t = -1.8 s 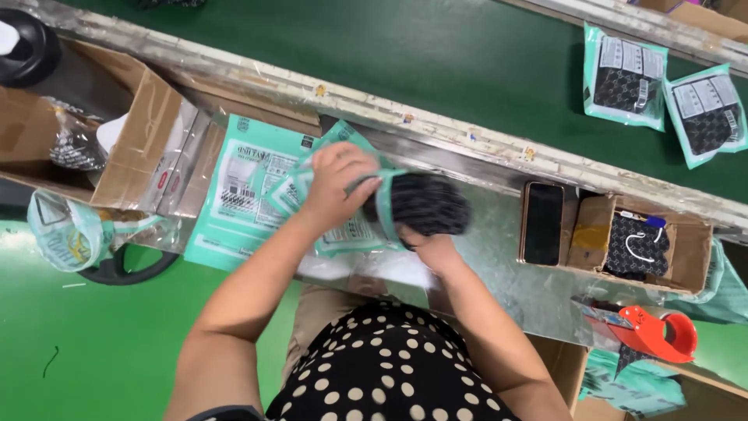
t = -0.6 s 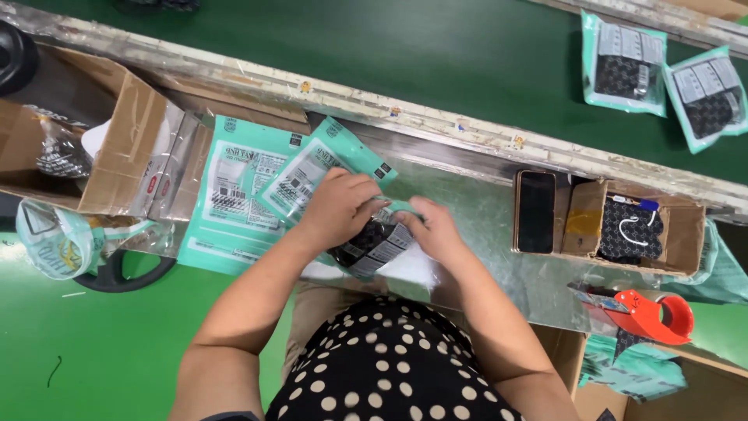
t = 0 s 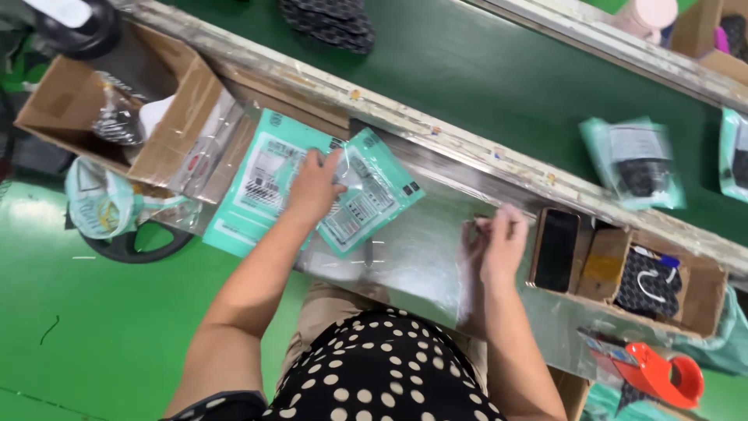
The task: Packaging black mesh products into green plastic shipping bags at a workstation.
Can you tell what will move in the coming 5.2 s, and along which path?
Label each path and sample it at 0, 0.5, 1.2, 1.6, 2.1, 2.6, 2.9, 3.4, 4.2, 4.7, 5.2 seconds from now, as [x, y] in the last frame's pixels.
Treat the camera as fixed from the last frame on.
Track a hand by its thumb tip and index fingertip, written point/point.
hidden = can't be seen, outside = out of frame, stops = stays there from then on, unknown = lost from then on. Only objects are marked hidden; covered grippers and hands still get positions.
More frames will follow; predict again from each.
green plastic bag: [632, 163] [680, 142] stops
stack of black patterned masks: [639, 175] [677, 151] stops
green plastic bag: [365, 193] [283, 188] [316, 169] [316, 169] [316, 169] [316, 169] [316, 169] [309, 176] [309, 173] [361, 187] [395, 214]
stack of black patterned masks: [327, 21] [327, 21] outside [424, 58] [444, 206] [418, 232] [416, 237] [426, 223] [429, 233] [449, 215] [420, 215]
left hand: [341, 189]/[332, 147] [260, 189]/[246, 156] [349, 60]/[325, 0] [377, 121]/[394, 105] [407, 261]/[410, 187] [387, 252]/[402, 192] [359, 199]/[381, 182] [312, 151]/[303, 132] [313, 149]/[305, 141] [378, 238]/[395, 225] [407, 190]/[404, 188]
right hand: [504, 216]/[505, 209] [446, 222]/[451, 214] [445, 226]/[448, 223] [445, 216]/[475, 192] [402, 254]/[411, 215] [402, 249]/[431, 208] [415, 249]/[412, 229] [420, 244]/[422, 230] [431, 238]/[440, 224] [418, 236]/[416, 225] [409, 243]/[407, 235]

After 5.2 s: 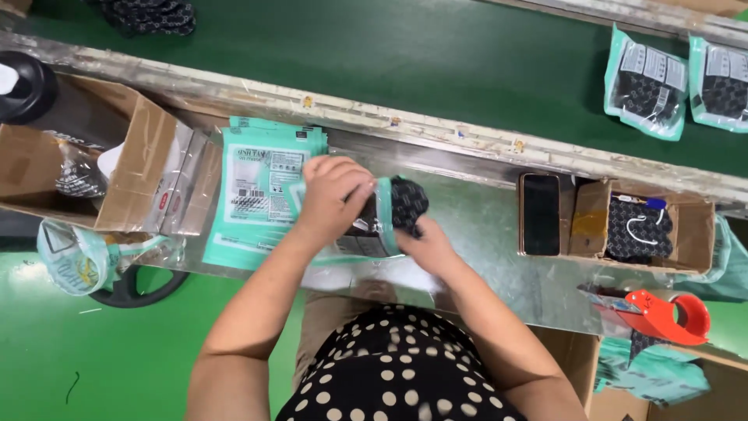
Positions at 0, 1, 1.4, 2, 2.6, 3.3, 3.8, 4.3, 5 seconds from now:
green plastic bag: [348, 218] [375, 239] [374, 234] [493, 110] [540, 47] stops
stack of black patterned masks: [392, 208] [372, 247] [372, 241] [509, 103] [554, 54] stops
green plastic bag: [267, 187] [267, 187] [267, 187] [267, 187] [267, 187] [267, 187] [266, 181] [307, 172] [349, 236]
stack of black patterned masks: [146, 14] [146, 14] [146, 14] [146, 14] [298, 29] [400, 213] [404, 219] [410, 196] [390, 201]
left hand: [373, 186]/[370, 185] [389, 219]/[393, 210] [381, 206]/[376, 203] [283, 78]/[253, 50] [310, 74]/[312, 67] [389, 246]/[383, 178] [277, 138]/[266, 123] [347, 201]/[352, 196] [354, 178]/[351, 181]
right hand: [394, 235]/[391, 227] [394, 221]/[392, 214] [395, 222]/[402, 219] [458, 188]/[462, 180] [422, 209]/[432, 186] [401, 244]/[446, 182] [406, 235]/[405, 220] [395, 223]/[396, 205] [401, 220]/[397, 206]

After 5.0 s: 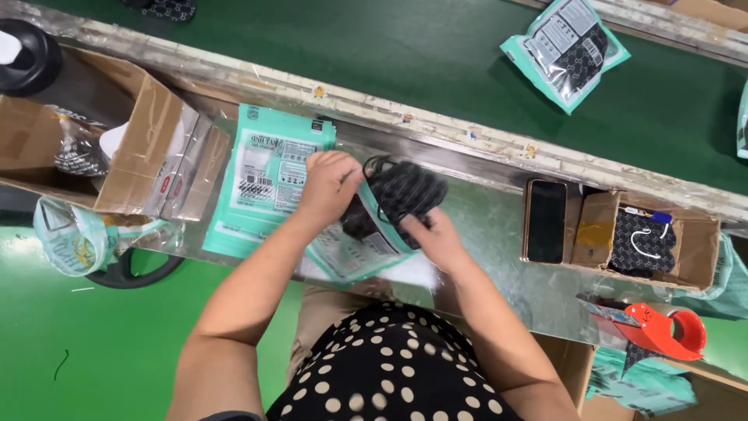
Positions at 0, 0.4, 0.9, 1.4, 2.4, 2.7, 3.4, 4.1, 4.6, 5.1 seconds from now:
green plastic bag: [360, 234] [368, 219] [376, 238] [371, 221] [694, 134] stops
stack of black patterned masks: [400, 199] [364, 229] [371, 243] [363, 224] [692, 146] stops
stack of black patterned masks: hidden hidden hidden hidden [263, 2] outside [420, 187] [433, 189] [405, 218] [422, 206]
left hand: [363, 174]/[360, 177] [381, 170]/[366, 178] [391, 209]/[387, 203] [376, 188]/[365, 185] [305, 61]/outside [290, 34]/[291, 25] [385, 211]/[392, 184] [391, 221]/[384, 135] [373, 214]/[390, 189] [294, 144]/[283, 138]
right hand: [408, 218]/[404, 204] [399, 234]/[392, 219] [401, 214]/[401, 210] [403, 222]/[412, 217] [416, 208]/[417, 200] [414, 208]/[417, 198] [415, 215]/[419, 201] [429, 214]/[430, 202] [404, 220]/[412, 186] [421, 222]/[418, 206]

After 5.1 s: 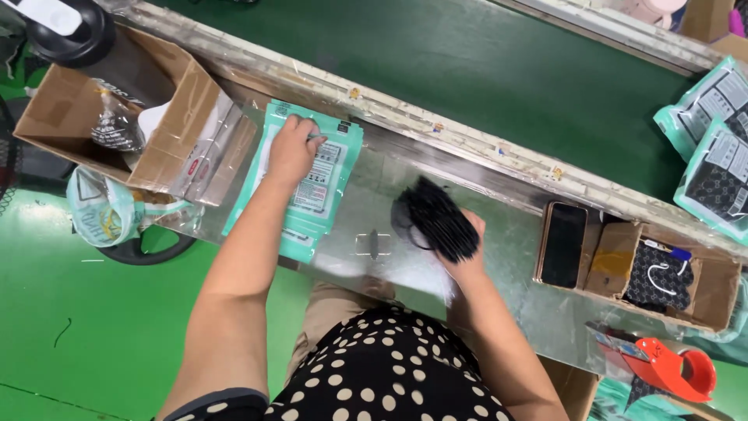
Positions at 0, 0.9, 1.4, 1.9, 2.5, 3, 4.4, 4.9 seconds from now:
green plastic bag: [310, 172] [394, 226] [401, 211] [406, 239] [416, 211] [739, 131] stops
stack of black patterned masks: [442, 219] [435, 210] [389, 224] [394, 243] [404, 212] [735, 141] stops
stack of black patterned masks: hidden hidden hidden hidden outside outside [470, 162] [437, 209]
left hand: [323, 143]/[314, 135] [396, 183]/[394, 182] [402, 181]/[403, 180] [420, 213]/[415, 208] [403, 186]/[396, 178] [440, 236]/[437, 209] [417, 196]/[439, 182] [409, 235]/[401, 168]
right hand: [438, 234]/[438, 218] [414, 232]/[420, 215] [419, 234]/[414, 225] [424, 222]/[425, 219] [461, 215]/[462, 217] [426, 224]/[429, 224] [431, 203]/[467, 172] [426, 235]/[460, 189]

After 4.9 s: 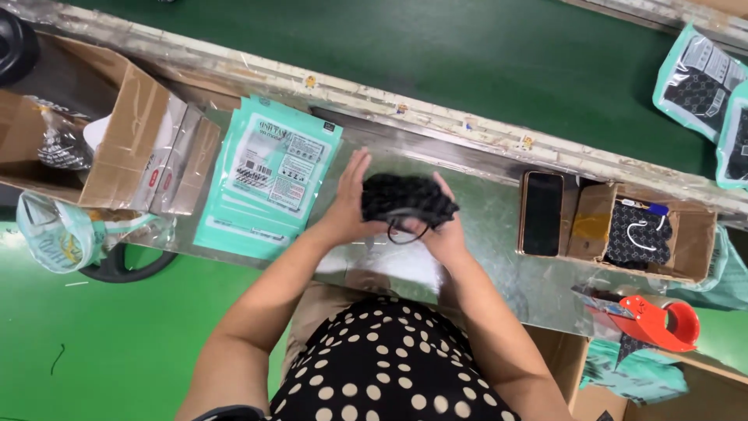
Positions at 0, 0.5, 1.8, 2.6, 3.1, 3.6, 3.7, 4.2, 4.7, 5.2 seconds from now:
green plastic bag: [280, 164] [280, 164] [297, 168] [347, 232] [360, 210] [365, 250] [362, 250] [348, 232] [571, 65] [571, 65]
stack of black patterned masks: [407, 200] [405, 208] [415, 210] [393, 212] [337, 227] [348, 261] [347, 258] [332, 229] [577, 80] [577, 80]
left hand: [388, 227]/[371, 160] [379, 225]/[377, 174] [335, 171]/[327, 163] [375, 187]/[373, 185] [369, 173]/[365, 166] [389, 212]/[387, 209] [384, 209]/[379, 206] [358, 185]/[357, 176] [412, 214]/[406, 192] [324, 61]/outside
right hand: [405, 226]/[435, 176] [390, 254]/[393, 223] [403, 232]/[414, 207] [390, 240]/[386, 221] [402, 241]/[396, 218] [403, 222]/[404, 214] [405, 221]/[417, 219] [432, 215]/[433, 212] [404, 213]/[406, 188] [395, 212]/[398, 194]

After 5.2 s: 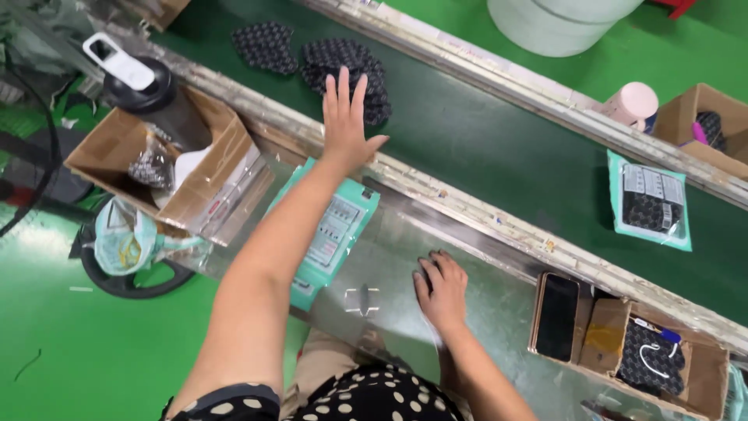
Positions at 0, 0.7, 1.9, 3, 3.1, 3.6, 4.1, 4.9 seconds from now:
green plastic bag: [331, 228] [331, 228] [324, 220] [373, 270] [377, 268] [393, 259] [394, 279] [397, 288]
stack of black patterned masks: [346, 77] [402, 182] [422, 273] [425, 262] [422, 256] [385, 267] [387, 286] [390, 293]
left hand: [385, 134]/[364, 77] [396, 221]/[414, 207] [347, 193]/[341, 176] [398, 240]/[395, 239] [395, 232]/[392, 231] [403, 217]/[394, 221] [418, 257]/[409, 252] [411, 262]/[397, 256]
right hand: [416, 276]/[422, 260] [418, 264]/[446, 239] [422, 292]/[417, 274] [406, 285]/[409, 268] [414, 278]/[417, 262] [417, 280]/[416, 271] [417, 272]/[416, 262] [415, 276]/[423, 274]

